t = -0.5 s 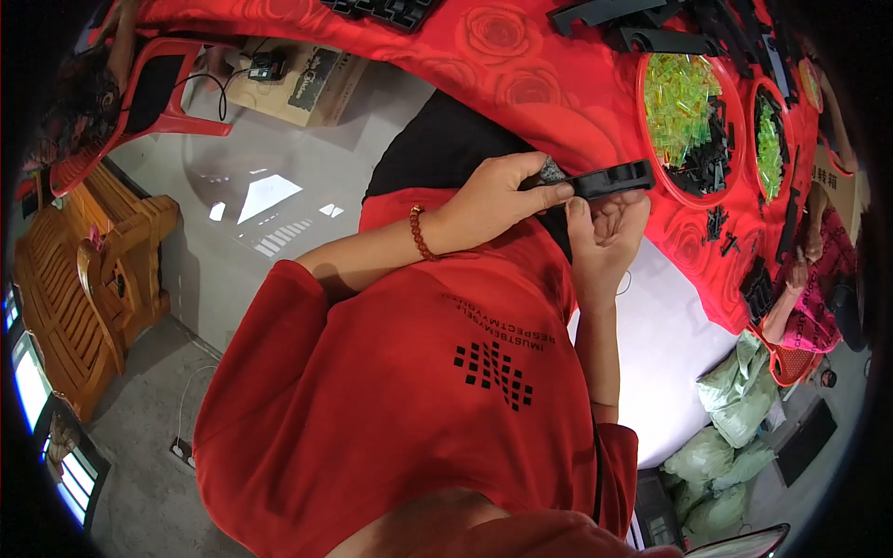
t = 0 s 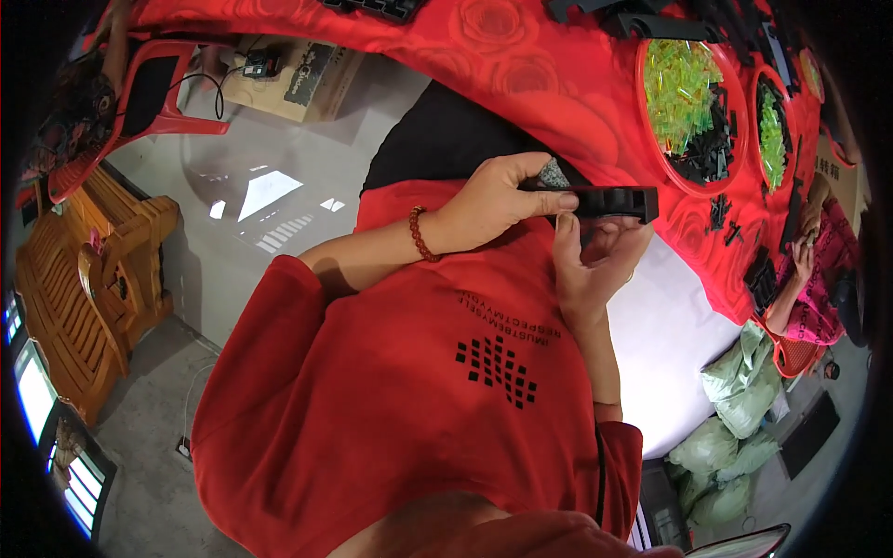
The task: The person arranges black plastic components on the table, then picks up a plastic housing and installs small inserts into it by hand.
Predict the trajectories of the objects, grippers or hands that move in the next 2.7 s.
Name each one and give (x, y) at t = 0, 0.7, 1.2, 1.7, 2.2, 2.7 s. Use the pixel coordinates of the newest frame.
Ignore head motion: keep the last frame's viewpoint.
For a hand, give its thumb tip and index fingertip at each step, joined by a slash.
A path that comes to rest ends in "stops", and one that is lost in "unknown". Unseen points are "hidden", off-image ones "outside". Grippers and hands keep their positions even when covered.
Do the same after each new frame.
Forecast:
long black plastic housing: (586, 201) (586, 184) (585, 197) (579, 199) (572, 185) (595, 108)
left hand: (568, 203)/(562, 200) (562, 190)/(558, 193) (560, 197)/(554, 189) (559, 198)/(547, 193) (558, 183)/(555, 176) (580, 131)/(586, 121)
right hand: (556, 215)/(610, 206) (592, 200)/(615, 173) (643, 200)/(643, 176) (637, 197)/(633, 180) (636, 191)/(632, 173) (663, 196)/(660, 167)

